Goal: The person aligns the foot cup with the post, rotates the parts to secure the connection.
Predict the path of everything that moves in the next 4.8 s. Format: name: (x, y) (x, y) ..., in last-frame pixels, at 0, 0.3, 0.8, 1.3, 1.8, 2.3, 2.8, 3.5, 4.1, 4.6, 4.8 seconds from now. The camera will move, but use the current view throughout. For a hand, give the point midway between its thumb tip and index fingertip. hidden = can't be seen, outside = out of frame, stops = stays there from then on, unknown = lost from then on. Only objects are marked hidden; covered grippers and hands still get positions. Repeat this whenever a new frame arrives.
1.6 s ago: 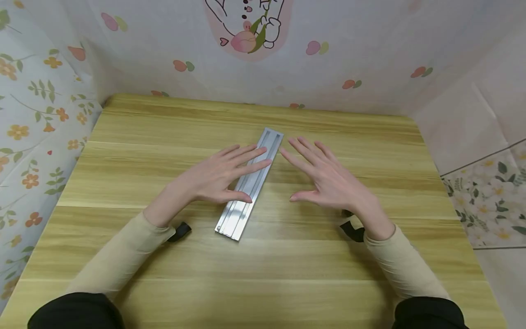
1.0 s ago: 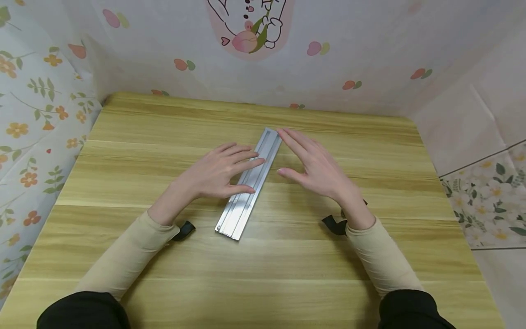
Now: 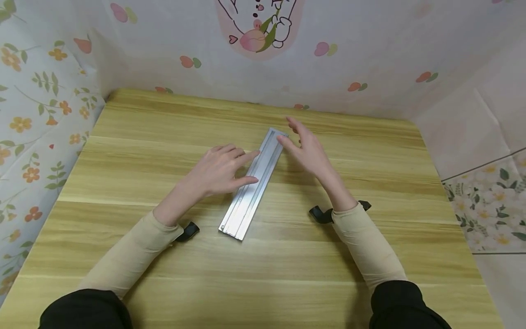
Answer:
silver aluminum profile post: (254, 184) (254, 184) (254, 184) (254, 184) (254, 183) (254, 183) (255, 181) (258, 177) (262, 170) (264, 166) (266, 163)
left hand: (260, 167) (253, 168) (246, 180) (249, 184) (251, 186) (252, 186) (253, 185) (255, 181) (261, 168) (263, 164) (265, 163)
right hand: (285, 126) (284, 125) (281, 131) (279, 141) (279, 141) (279, 141) (280, 137) (283, 129) (287, 118) (289, 110) (291, 106)

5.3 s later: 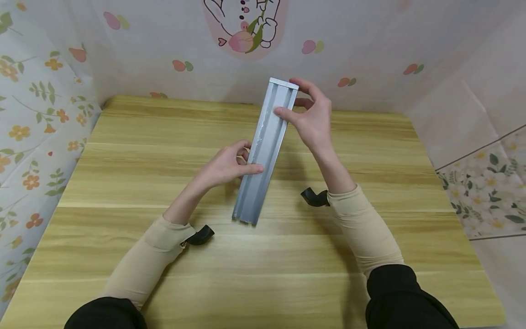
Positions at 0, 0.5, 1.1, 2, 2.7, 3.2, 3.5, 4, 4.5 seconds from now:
silver aluminum profile post: (264, 154) (266, 150) (268, 148) (270, 144) (272, 141) (274, 142) stops
left hand: (263, 160) (264, 159) (267, 162) (267, 163) (270, 159) (270, 159) (271, 158) (274, 156) (276, 153)
right hand: (285, 95) (286, 88) (290, 87) (292, 92) (295, 97) (296, 99) (295, 100) stops

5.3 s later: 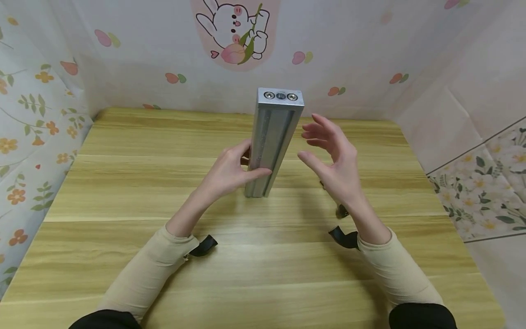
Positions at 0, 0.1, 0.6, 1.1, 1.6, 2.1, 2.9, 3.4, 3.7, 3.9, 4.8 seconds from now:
black foot cup with threaded stem: (340, 209) (340, 209) (340, 209) (340, 209) (340, 209) (340, 209) (337, 200) (343, 191) (343, 182) (341, 177) (340, 149)
right hand: (309, 134) (312, 139) (321, 155) (332, 166) (337, 179) (341, 193) (340, 211) (345, 195) (348, 182) (347, 174) (349, 137)

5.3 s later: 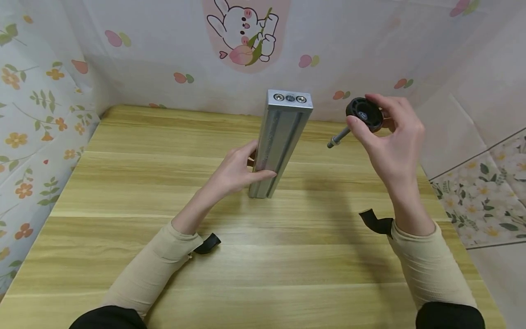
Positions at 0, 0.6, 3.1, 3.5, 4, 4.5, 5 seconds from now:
black foot cup with threaded stem: (355, 124) (350, 101) hidden hidden (311, 41) stops
right hand: (362, 106) (357, 79) unknown

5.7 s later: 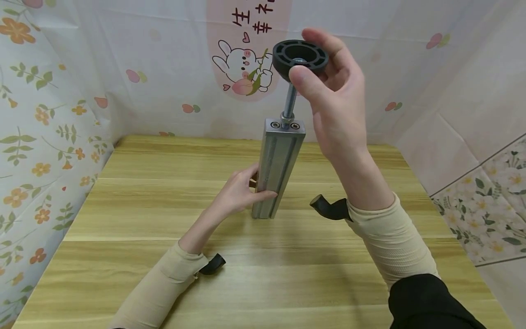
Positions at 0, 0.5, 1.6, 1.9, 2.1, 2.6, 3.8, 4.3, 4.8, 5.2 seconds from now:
right hand: (303, 56) (307, 51) (309, 49) (307, 52) (306, 53) (313, 54) (312, 51) (310, 55) (311, 61) (315, 47)

